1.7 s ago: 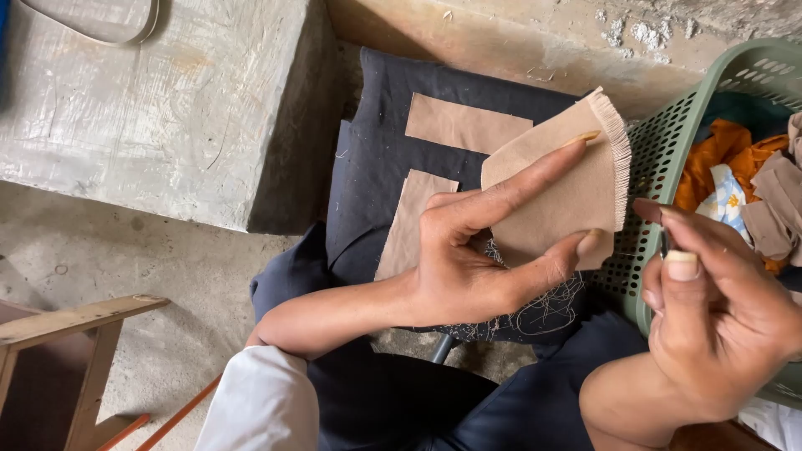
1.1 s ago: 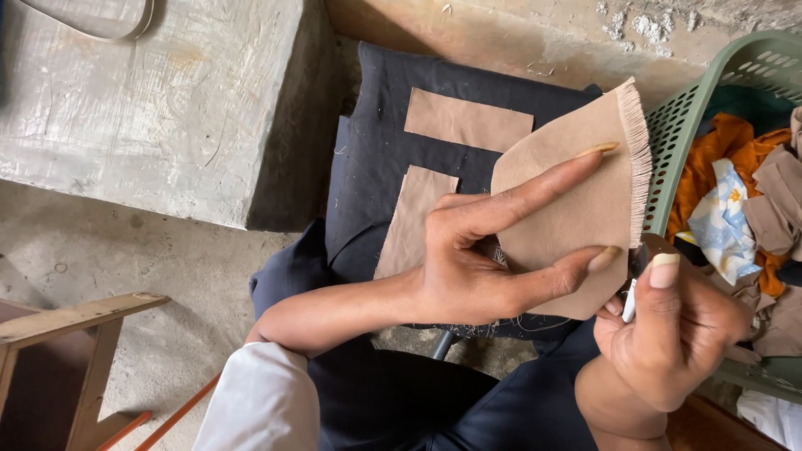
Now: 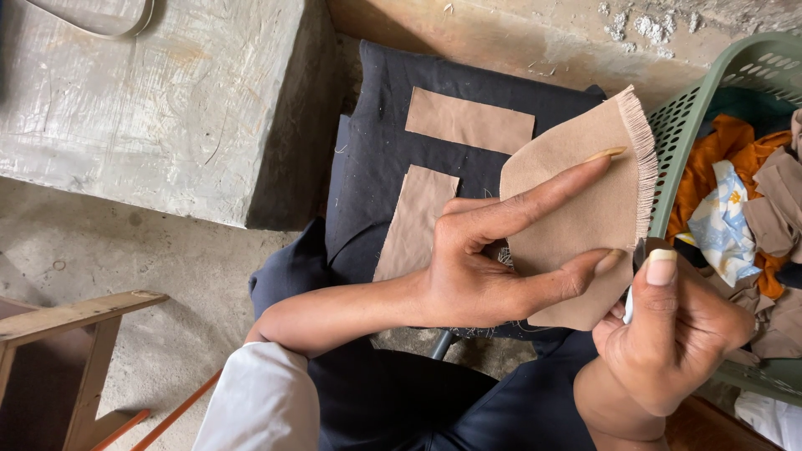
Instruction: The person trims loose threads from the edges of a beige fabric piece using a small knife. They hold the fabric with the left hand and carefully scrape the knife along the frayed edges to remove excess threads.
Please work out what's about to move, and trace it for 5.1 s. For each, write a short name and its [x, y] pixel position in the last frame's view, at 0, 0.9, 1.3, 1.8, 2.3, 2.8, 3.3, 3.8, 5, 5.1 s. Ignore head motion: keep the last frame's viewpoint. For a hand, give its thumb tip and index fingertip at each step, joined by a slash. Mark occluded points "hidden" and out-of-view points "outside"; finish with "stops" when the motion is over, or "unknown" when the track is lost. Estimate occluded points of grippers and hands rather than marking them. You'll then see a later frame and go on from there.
beige fabric piece with frayed edge: [579, 215] [580, 215] [579, 215] [579, 215] [581, 217] [572, 215] [576, 194] [563, 212] [567, 194] [569, 198]
small black and white thread snips: [635, 269] [636, 273] [634, 269] [634, 265] [636, 265] [661, 276] [665, 289] [664, 276] [716, 297] [724, 293]
left hand: [606, 265]/[589, 159] [609, 264]/[591, 161] [607, 262]/[589, 159] [608, 262]/[588, 159] [607, 267]/[587, 161] [596, 256]/[582, 150] [594, 257]/[579, 148] [592, 240]/[603, 163] [589, 283]/[625, 212] [602, 282]/[620, 203]
right hand: [656, 252]/[618, 283] [655, 259]/[630, 317] [654, 254]/[615, 301] [655, 251]/[613, 281] [654, 248]/[613, 268] [612, 256]/[623, 256] [617, 275]/[634, 271] [764, 278]/[638, 241] [643, 264]/[653, 272] [659, 264]/[645, 258]

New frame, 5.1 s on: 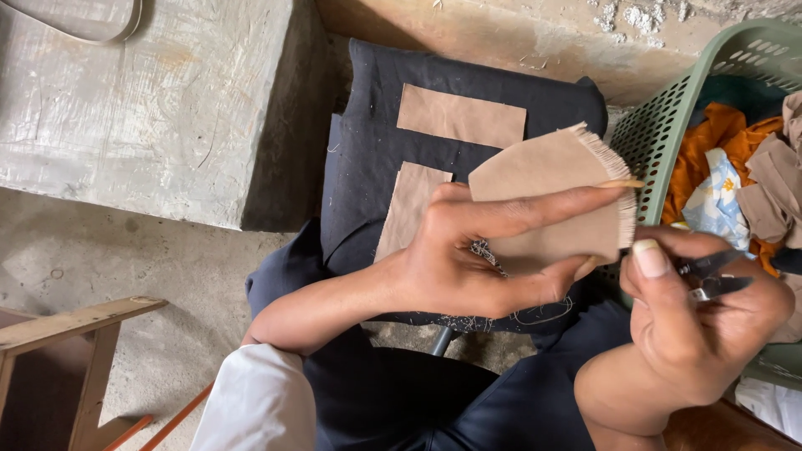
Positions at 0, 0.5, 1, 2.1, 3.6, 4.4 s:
beige fabric piece with frayed edge: [554, 185] [559, 190] [566, 231] [570, 223] [570, 226] [559, 216]
small black and white thread snips: [712, 276] [636, 286] [634, 288] [628, 276] [628, 272] [677, 288]
left hand: [589, 268]/[603, 188] [594, 287]/[606, 190] [604, 287]/[616, 194] [606, 274]/[620, 176] [603, 275]/[616, 185] [594, 258]/[609, 164]
right hand: [647, 249]/[634, 244] [670, 264]/[633, 308] [653, 277]/[641, 334] [638, 260]/[623, 312] [638, 259]/[626, 318] [597, 262]/[613, 257]

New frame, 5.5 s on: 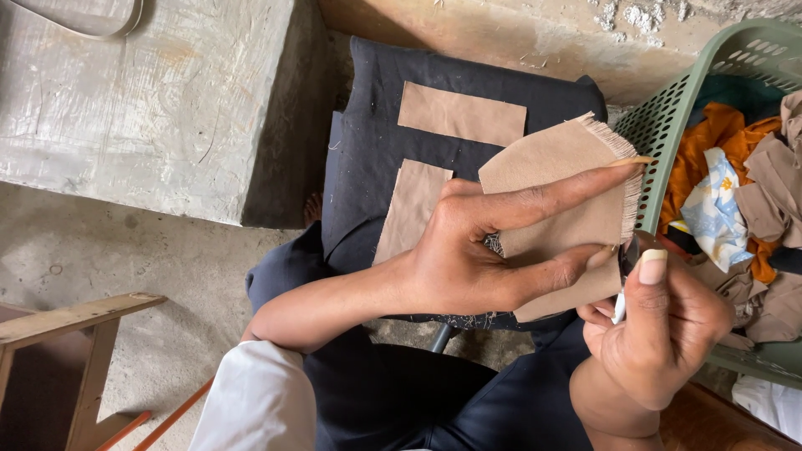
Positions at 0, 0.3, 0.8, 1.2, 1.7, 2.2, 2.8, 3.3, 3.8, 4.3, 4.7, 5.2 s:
beige fabric piece with frayed edge: [564, 223] [558, 220] [559, 224] [561, 223] [561, 225] [563, 226] [565, 226] [564, 224] [577, 233] stops
small black and white thread snips: [628, 266] [628, 263] [627, 261] [626, 261] [627, 260] [627, 261] [630, 258] [636, 266] [636, 265] [641, 271] [690, 270] [638, 266]
left hand: [594, 259]/[613, 170] [589, 243]/[607, 166] [594, 249]/[614, 172] [590, 247]/[612, 177] [592, 253]/[613, 172] [595, 253]/[613, 176] [597, 254]/[614, 176] [597, 255]/[616, 178] [603, 262]/[627, 190] [602, 262]/[620, 186] [597, 267]/[626, 202] [600, 263]/[622, 192]
right hand: [649, 254]/[617, 298] [647, 254]/[605, 265] [640, 253]/[622, 304] [640, 251]/[621, 306] [643, 249]/[619, 303] [642, 252]/[615, 307] [638, 247]/[622, 313] [656, 246]/[633, 295] [657, 251]/[636, 321] [669, 251]/[634, 278] [648, 244]/[638, 273] [651, 264]/[666, 259]

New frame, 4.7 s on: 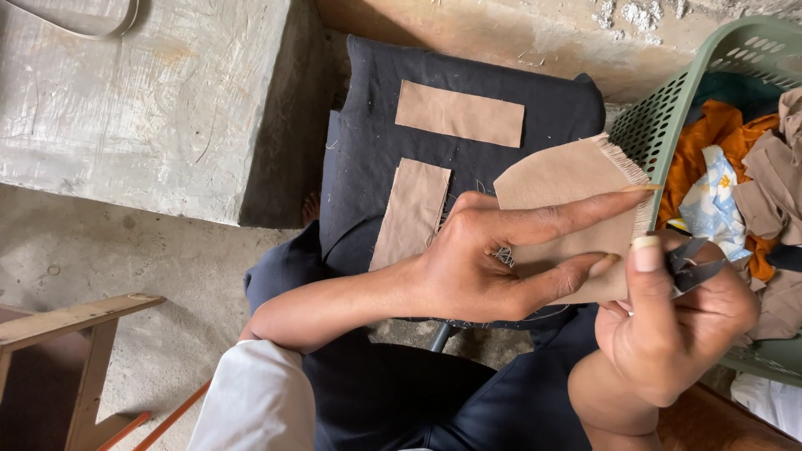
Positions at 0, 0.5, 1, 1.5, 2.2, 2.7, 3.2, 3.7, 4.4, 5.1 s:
small black and white thread snips: [689, 268] [637, 264] [636, 259] [636, 255] stops
right hand: [647, 242]/[637, 271] [650, 262]/[665, 257] [642, 259]/[657, 254] [636, 256]/[656, 254] [640, 259]/[651, 258] [636, 257]/[657, 255] [637, 258]/[649, 260] [652, 250]/[625, 275] [633, 263]/[658, 260] [634, 256]/[653, 257]

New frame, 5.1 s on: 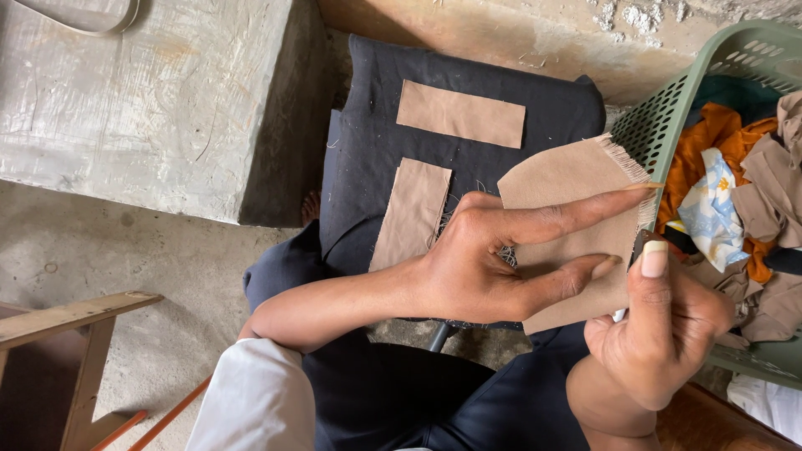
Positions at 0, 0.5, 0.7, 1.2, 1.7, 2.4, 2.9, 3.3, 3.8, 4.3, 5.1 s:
beige fabric piece with frayed edge: [576, 238] [577, 238] [578, 238] [574, 233] [564, 214] [584, 202] [593, 226] [582, 215] [580, 215] [575, 182] [576, 218]
small black and white thread snips: [638, 253] [637, 251] [638, 251] [646, 266] [661, 242] [676, 272] [697, 276] [698, 268] [731, 268] [672, 282] [629, 262]
left hand: [605, 268]/[626, 197] [603, 265]/[629, 195] [604, 268]/[627, 197] [602, 266]/[626, 192] [595, 251]/[612, 165] [565, 261]/[632, 182] [546, 278]/[637, 200] [541, 265]/[629, 168] [542, 266]/[627, 164] [598, 253]/[608, 157] [598, 263]/[602, 162]
right hand: [636, 258]/[654, 259] [641, 262]/[651, 266] [644, 244]/[626, 307] [633, 275]/[678, 254] [660, 254]/[671, 221] [611, 259]/[670, 217] [626, 256]/[697, 211] [662, 245]/[679, 208] [702, 248]/[704, 209] [599, 259]/[648, 221] [653, 260]/[631, 302]

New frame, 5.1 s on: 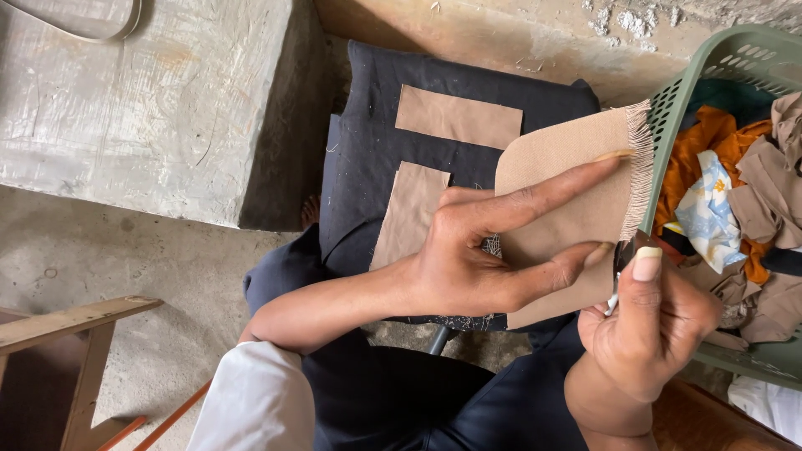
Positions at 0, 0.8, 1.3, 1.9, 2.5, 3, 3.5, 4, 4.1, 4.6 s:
beige fabric piece with frayed edge: [571, 215] [568, 215] [569, 215] [569, 214] [573, 220] [575, 220] [576, 221] [576, 221] [576, 221] [548, 199]
small black and white thread snips: [625, 261] [622, 255] [623, 252] [624, 249] [627, 250] [626, 243] [629, 238] [628, 236] [628, 236] [622, 258]
left hand: [593, 260]/[595, 161] [594, 259]/[590, 150] [596, 258]/[588, 151] [598, 260]/[590, 153] [599, 262]/[597, 161] [598, 265]/[597, 162] [598, 265]/[597, 164] [598, 265]/[599, 167] [598, 264]/[601, 164] [577, 227]/[572, 127]
right hand: [648, 258]/[627, 299] [636, 247]/[616, 315] [633, 247]/[617, 318] [632, 247]/[613, 309] [642, 244]/[613, 307] [639, 241]/[604, 292] [643, 238]/[597, 283] [639, 242]/[595, 284] [641, 241]/[599, 284] [579, 245]/[591, 220]

